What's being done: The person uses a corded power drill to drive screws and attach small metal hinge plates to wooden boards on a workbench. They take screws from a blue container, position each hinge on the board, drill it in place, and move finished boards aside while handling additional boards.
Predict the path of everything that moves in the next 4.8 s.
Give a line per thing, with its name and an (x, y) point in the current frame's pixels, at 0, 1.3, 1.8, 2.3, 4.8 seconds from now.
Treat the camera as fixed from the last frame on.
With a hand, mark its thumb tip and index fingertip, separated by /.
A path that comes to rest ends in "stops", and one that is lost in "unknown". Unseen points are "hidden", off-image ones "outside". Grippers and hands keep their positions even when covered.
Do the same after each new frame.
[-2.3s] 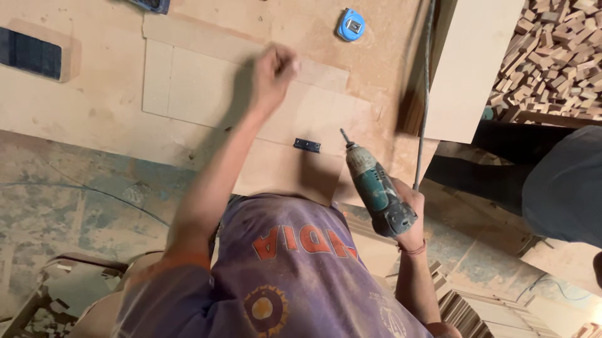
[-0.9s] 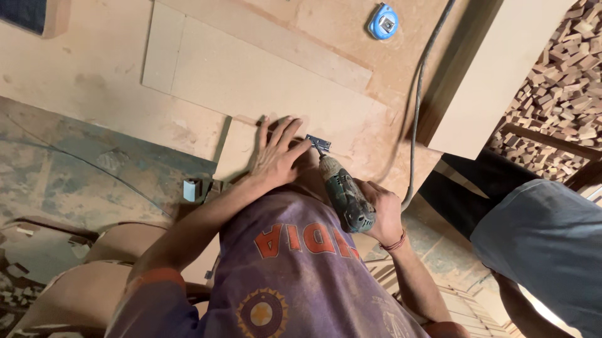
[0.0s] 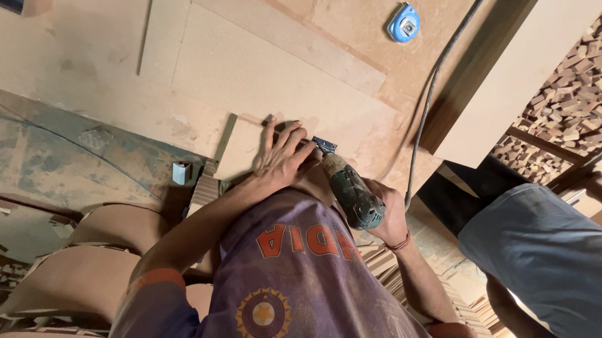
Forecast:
teal corded power drill: (354, 193) (357, 188) (360, 190) (362, 189) (376, 190)
left hand: (310, 164)/(312, 143) (318, 168)/(317, 152) stops
right hand: (348, 203)/(354, 181) (346, 205)/(365, 177) (354, 206)/(366, 186) (360, 211)/(373, 177) (373, 198)/(381, 178)

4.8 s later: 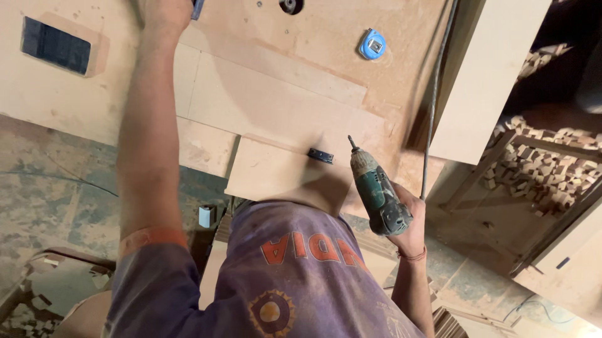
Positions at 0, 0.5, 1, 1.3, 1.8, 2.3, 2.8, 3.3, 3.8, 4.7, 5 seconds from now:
teal corded power drill: (378, 194) (358, 196) (355, 199) (360, 204) (363, 206) (367, 212) (362, 213) (364, 216) (362, 213) (366, 207) (366, 207)
right hand: (376, 203)/(381, 183) (356, 207)/(360, 182) (354, 210)/(359, 182) (357, 214)/(362, 187) (365, 214)/(367, 189) (368, 216)/(369, 195) (363, 217)/(366, 193) (363, 223)/(367, 197) (363, 221)/(365, 196) (367, 214)/(368, 193) (365, 215)/(368, 193)

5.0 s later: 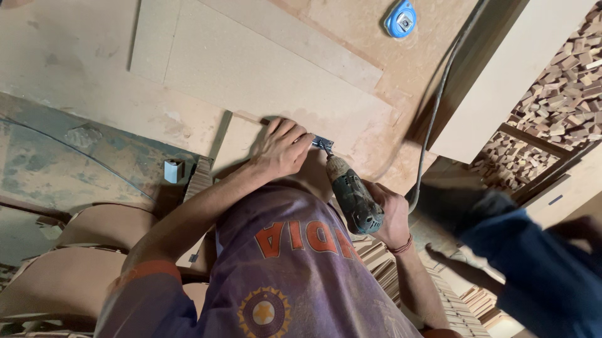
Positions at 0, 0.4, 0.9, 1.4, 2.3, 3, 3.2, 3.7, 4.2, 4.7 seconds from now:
teal corded power drill: (355, 196) (355, 196) (355, 197) (353, 189) (355, 185) (399, 86) outside outside stops
wide wooden board with pencil line: (256, 75) (256, 75) (256, 75) (256, 75) (256, 75) (256, 75) (256, 75) (274, 70) (319, 105) (313, 96)
short wooden board: (245, 150) (245, 150) (245, 150) (245, 150) (245, 150) (245, 150) (245, 150) (290, 162) (238, 142) (223, 138)
left hand: (305, 146)/(309, 137) (309, 149)/(310, 138) (303, 159)/(316, 141) (308, 158)/(312, 144) (313, 158)/(313, 148) (311, 140)/(307, 133) (307, 133)/(306, 126) (160, 45)/(114, 19) (204, 81)/(200, 59) (207, 78)/(207, 63)
right hand: (354, 205)/(359, 182) (354, 203)/(359, 182) (355, 204)/(358, 182) (356, 206)/(368, 175) (365, 208)/(385, 178) (394, 104)/(420, 80) outside (338, 154)/(361, 140) (275, 152)/(306, 140) (283, 150)/(310, 144)

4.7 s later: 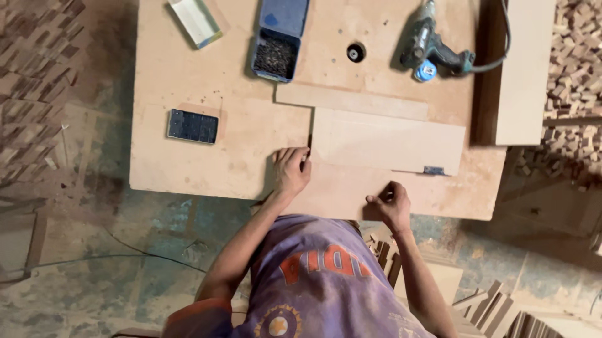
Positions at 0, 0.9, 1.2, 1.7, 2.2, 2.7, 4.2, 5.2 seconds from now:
left hand: (308, 160)/(307, 150) (176, 122)/(164, 113) (178, 115)/(164, 107) (205, 120)/(197, 113) (336, 167)/(335, 161) (338, 176)/(335, 166) (338, 169)/(338, 156) (315, 164)/(312, 158)
right hand: (369, 197)/(388, 187) (361, 192)/(382, 184) (363, 189)/(383, 181) (361, 187)/(382, 181) (344, 172)/(344, 161) (343, 175)/(341, 168) (346, 161)/(346, 152) (341, 176)/(337, 166)

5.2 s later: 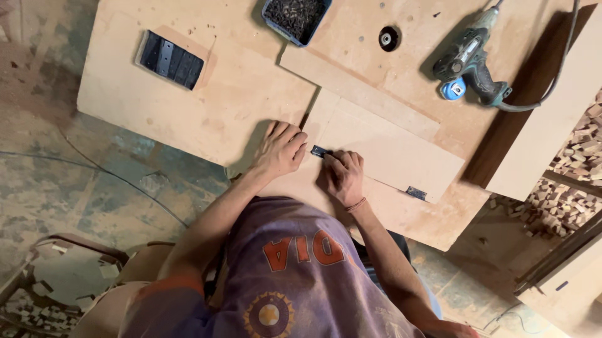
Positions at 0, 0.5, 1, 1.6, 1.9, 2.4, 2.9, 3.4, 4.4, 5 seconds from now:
teal corded power drill: (470, 57) (470, 57) (470, 57) (470, 57) (470, 57) (470, 57) (470, 57) (470, 57) (479, 48) (453, 87)
left hand: (304, 145)/(303, 138) (310, 158)/(309, 144) (317, 170)/(316, 150) (320, 169)/(327, 149) (326, 171)/(327, 161) (321, 171)/(326, 160) (322, 169)/(324, 156) (319, 171)/(320, 158) (319, 172)/(318, 156) (324, 187)/(321, 156)
right hand: (327, 167)/(326, 155) (328, 168)/(329, 157) (326, 167)/(327, 156) (332, 170)/(331, 155) (335, 86)/(332, 76) (295, 14)/(295, 9) outside outside (453, 73)/(481, 44) (452, 106)/(463, 76)

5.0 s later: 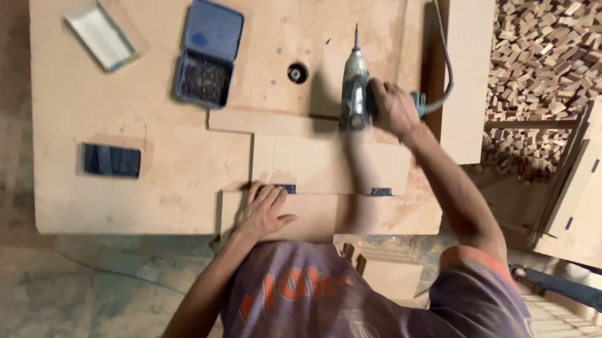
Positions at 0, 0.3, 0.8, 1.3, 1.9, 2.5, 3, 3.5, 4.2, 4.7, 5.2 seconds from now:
teal corded power drill: (358, 96) (331, 216) (335, 234) (334, 224) (333, 224) (328, 223) (326, 221) (322, 221) (309, 220) (318, 222) (339, 215)
left hand: (296, 218)/(283, 191) (294, 218)/(285, 195) (286, 219)/(287, 194) (293, 218)/(289, 195) (298, 217)/(288, 196) (299, 218)/(290, 196) (298, 217)/(289, 199) (294, 217)/(289, 204) (292, 213)/(288, 196) (280, 207)/(281, 194) (218, 76)/(215, 71)
right hand: (378, 106)/(374, 79) (346, 231)/(345, 193) (341, 248)/(342, 224) (344, 241)/(341, 223) (341, 240)/(341, 225) (338, 240)/(339, 217) (348, 243)/(344, 202) (348, 239)/(339, 201) (328, 232)/(323, 204) (342, 221)/(328, 199) (346, 223)/(346, 196)

